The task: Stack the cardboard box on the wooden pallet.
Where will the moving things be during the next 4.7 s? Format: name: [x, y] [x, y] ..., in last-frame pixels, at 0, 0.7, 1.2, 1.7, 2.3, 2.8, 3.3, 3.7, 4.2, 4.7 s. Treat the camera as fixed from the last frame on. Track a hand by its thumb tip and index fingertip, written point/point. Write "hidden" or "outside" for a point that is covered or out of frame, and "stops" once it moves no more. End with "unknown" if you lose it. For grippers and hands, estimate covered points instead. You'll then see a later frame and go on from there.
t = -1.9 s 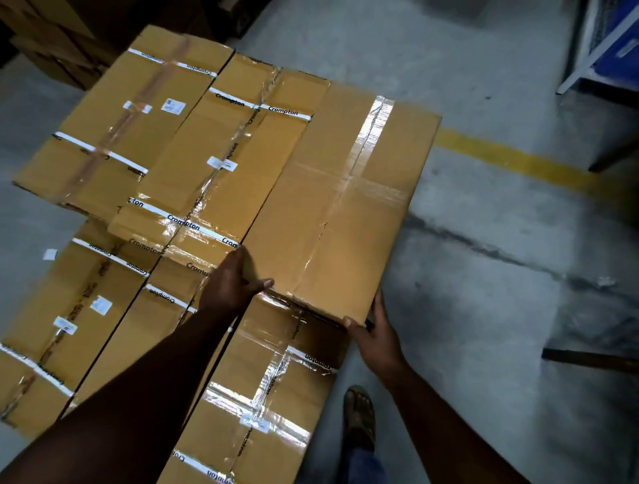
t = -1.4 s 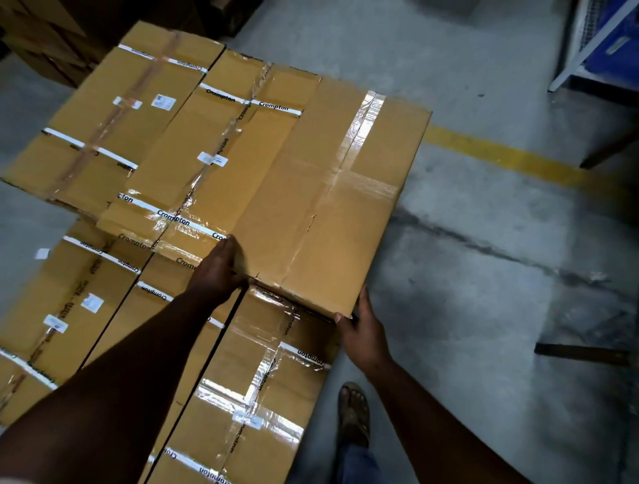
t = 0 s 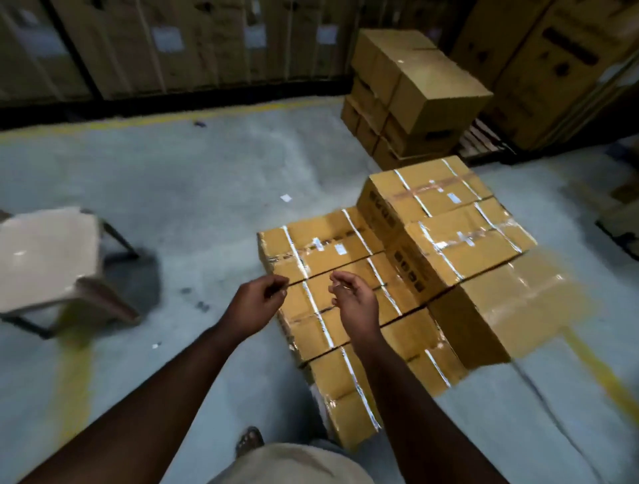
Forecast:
plain taped cardboard box: [389, 48] [389, 48] [389, 48] [389, 48] [389, 48] [389, 48] [403, 45] [400, 43] [397, 32] [388, 6]
left hand: [283, 295]/[288, 284] [178, 151]/[182, 145] [165, 67]/[168, 61] [241, 22]/[244, 20] [308, 12]/[311, 13] [360, 6]/[364, 7] [376, 38]/[370, 40] [379, 34]/[380, 35] [378, 23]/[377, 29] outside/[363, 3]
right hand: [333, 284]/[330, 276] [241, 154]/[237, 145] [221, 75]/[219, 70] [271, 30]/[271, 32] outside/[331, 1] [374, 7]/[376, 8] [386, 43]/[396, 48] [390, 45]/[393, 52] [392, 30]/[400, 35] [378, 14]/[388, 15]

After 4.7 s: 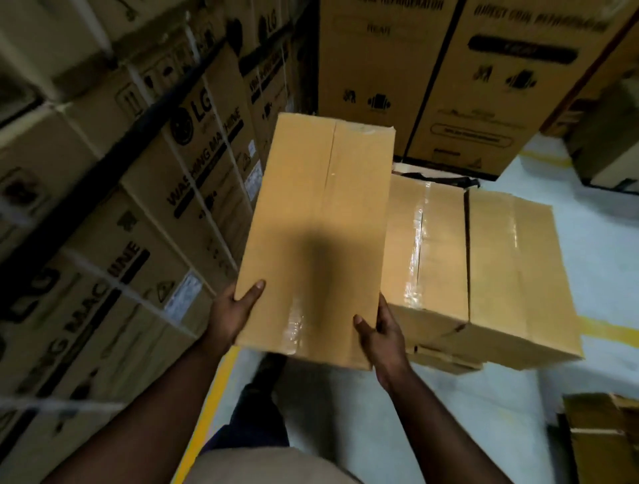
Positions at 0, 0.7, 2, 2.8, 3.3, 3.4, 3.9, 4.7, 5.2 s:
plain taped cardboard box: [318, 239] outside hidden outside outside outside outside stops
left hand: [263, 282]/[259, 283] outside unknown
right hand: [358, 318]/[374, 289] outside unknown

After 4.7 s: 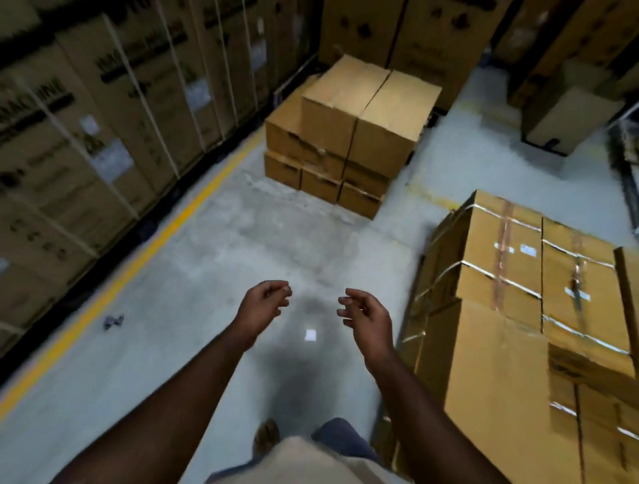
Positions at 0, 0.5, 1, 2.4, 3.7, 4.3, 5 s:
creased taped cardboard box: [342, 98] [342, 98] [342, 98] [346, 84] [367, 103] [497, 247] outside
left hand: [286, 290]/[288, 288] [294, 164]/[296, 164] [301, 99]/[302, 100] [323, 85]/[310, 95] [320, 115]/[323, 107] [428, 267]/[421, 248] [603, 448]/[568, 389]
right hand: [350, 301]/[347, 293] [343, 176]/[341, 172] [339, 95]/[338, 90] [347, 95]/[359, 111] [356, 138]/[378, 156] [499, 316]/[542, 348] outside

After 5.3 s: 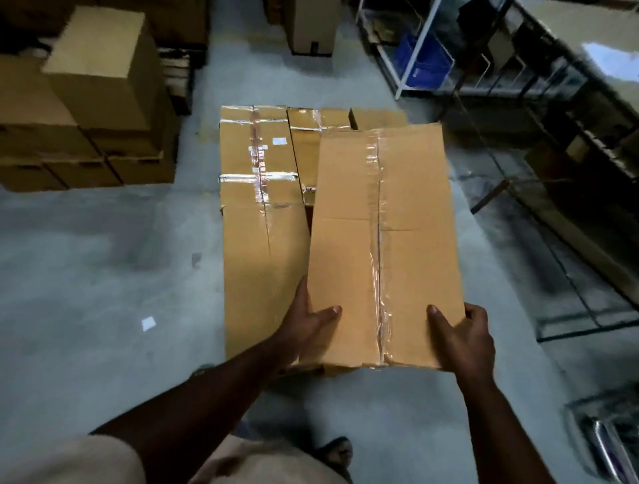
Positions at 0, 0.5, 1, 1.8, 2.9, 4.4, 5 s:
creased taped cardboard box: [382, 245] [380, 282] [351, 287] [337, 274] [381, 268] stops
left hand: [341, 308]/[317, 273] [375, 348]/[345, 316] [366, 326]/[336, 309] [339, 360]/[319, 326] [143, 387]/[133, 372] outside [66, 50]/[55, 63]
right hand: [432, 308]/[459, 309] [451, 333]/[467, 334] [415, 314]/[427, 313] [396, 347]/[401, 312] [206, 340]/[203, 331] [3, 45]/[7, 45] [110, 59]/[115, 59]

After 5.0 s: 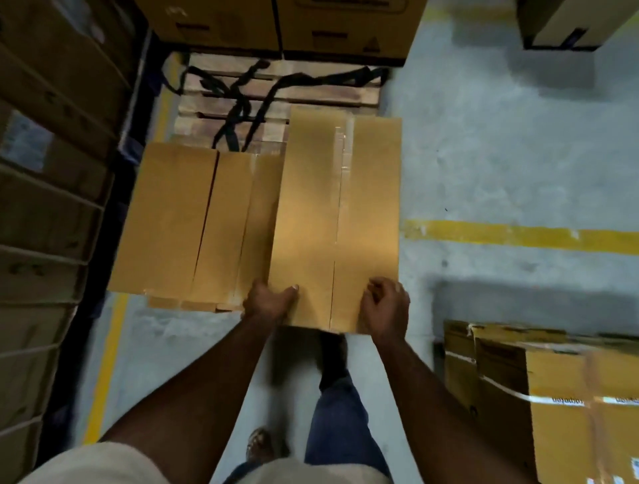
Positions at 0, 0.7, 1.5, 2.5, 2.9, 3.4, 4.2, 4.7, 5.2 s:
plain taped cardboard box: [337, 220] [333, 232] outside outside outside outside outside outside outside
left hand: [300, 284]/[271, 282] [291, 295]/[274, 275] outside unknown
right hand: [366, 294]/[371, 285] [367, 292]/[385, 276] outside unknown

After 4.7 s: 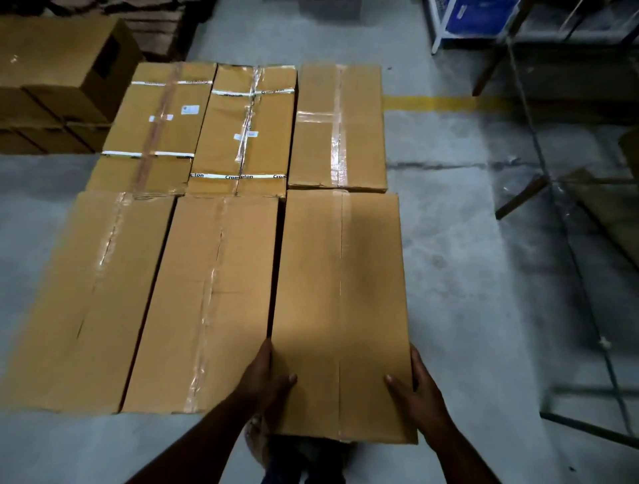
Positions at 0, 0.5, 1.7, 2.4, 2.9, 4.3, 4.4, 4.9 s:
plain taped cardboard box: [341, 309] [335, 307] [334, 270] [334, 270] hidden hidden hidden hidden
left hand: [299, 375]/[276, 335] [305, 413]/[270, 341] [226, 411]/[228, 379] outside outside outside outside outside
right hand: [384, 372]/[405, 342] [354, 410]/[399, 346] [280, 391]/[278, 377] outside outside outside outside outside

